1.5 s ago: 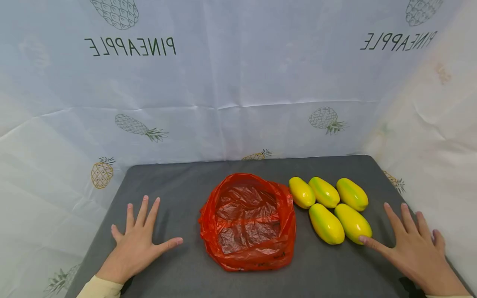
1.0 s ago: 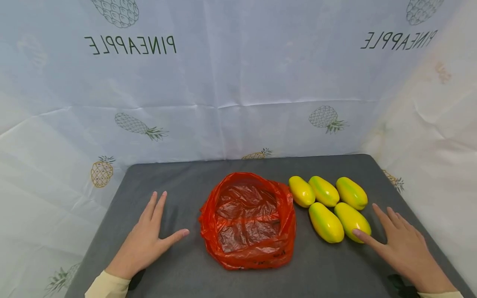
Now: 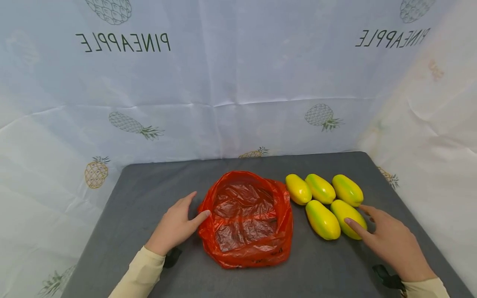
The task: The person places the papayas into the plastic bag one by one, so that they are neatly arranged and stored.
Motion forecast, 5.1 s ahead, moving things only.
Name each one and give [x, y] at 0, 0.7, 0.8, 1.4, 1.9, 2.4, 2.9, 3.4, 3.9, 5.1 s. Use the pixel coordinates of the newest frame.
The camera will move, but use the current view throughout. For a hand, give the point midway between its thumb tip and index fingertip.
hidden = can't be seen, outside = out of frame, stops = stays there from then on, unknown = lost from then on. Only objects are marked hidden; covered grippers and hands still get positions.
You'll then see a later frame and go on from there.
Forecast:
yellow papaya: [349, 219] [349, 219] [349, 219] [348, 218] [348, 218] [347, 218] [352, 215] [338, 201] [302, 186] [233, 195]
left hand: [200, 204] [208, 200] stops
right hand: [358, 216] [355, 216] [356, 217] [352, 216] [352, 217] [351, 218] [358, 218] [340, 204] [303, 188] [231, 196]

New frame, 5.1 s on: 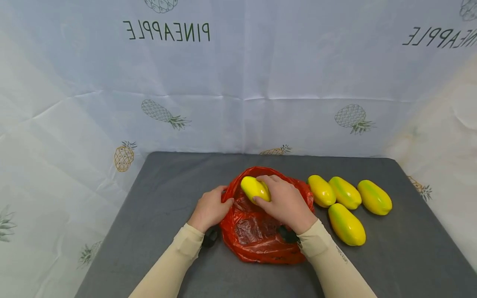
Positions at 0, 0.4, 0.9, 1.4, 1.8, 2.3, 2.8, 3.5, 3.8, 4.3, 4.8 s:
right hand: [254, 191] [250, 192] [248, 191] [248, 192] [252, 190] [302, 193] [341, 215] [348, 223] stops

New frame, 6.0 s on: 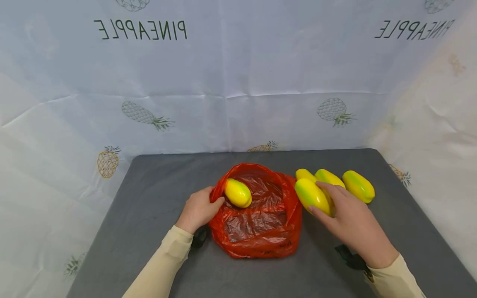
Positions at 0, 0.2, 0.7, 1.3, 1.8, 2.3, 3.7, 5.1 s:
yellow papaya: [313, 198] [303, 192] [265, 194] [243, 212] [237, 218] [236, 222] stops
right hand: [314, 199] [304, 194] [265, 195] [241, 212] [234, 220] [232, 224] [238, 222] [359, 171]

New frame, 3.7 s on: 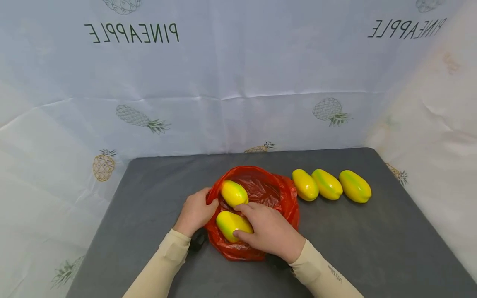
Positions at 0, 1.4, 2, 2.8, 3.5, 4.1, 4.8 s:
yellow papaya: [356, 186] [356, 186] [354, 185] [354, 185] [358, 184] [358, 180] [347, 174]
right hand: [234, 224] [355, 171] [354, 176] [355, 178] [359, 177] [361, 173] [346, 168]

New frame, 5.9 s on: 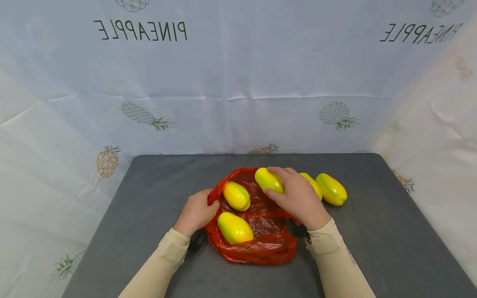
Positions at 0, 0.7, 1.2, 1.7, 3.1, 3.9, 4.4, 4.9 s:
yellow papaya: [271, 182] [256, 188] [250, 188] [248, 187] [253, 188] stops
right hand: [267, 181] [252, 188] [246, 187] [244, 186] [298, 178] [334, 177] [334, 181] [334, 183]

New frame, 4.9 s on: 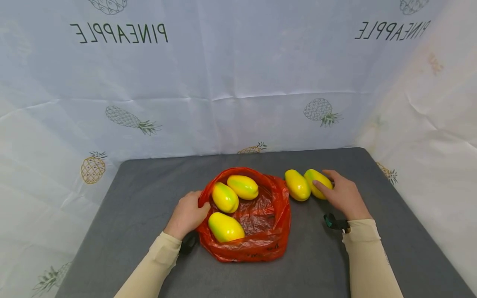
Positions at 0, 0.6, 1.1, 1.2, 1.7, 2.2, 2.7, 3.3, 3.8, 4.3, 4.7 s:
yellow papaya: [318, 184] [318, 184] [322, 183] [323, 183] [327, 179] [325, 176] [310, 178] [285, 186] [261, 204] [254, 217] [253, 222]
right hand: [321, 177] [321, 178] [325, 177] [326, 176] [330, 174] [328, 171] [312, 172] [285, 182] [259, 202] [251, 216] [249, 221]

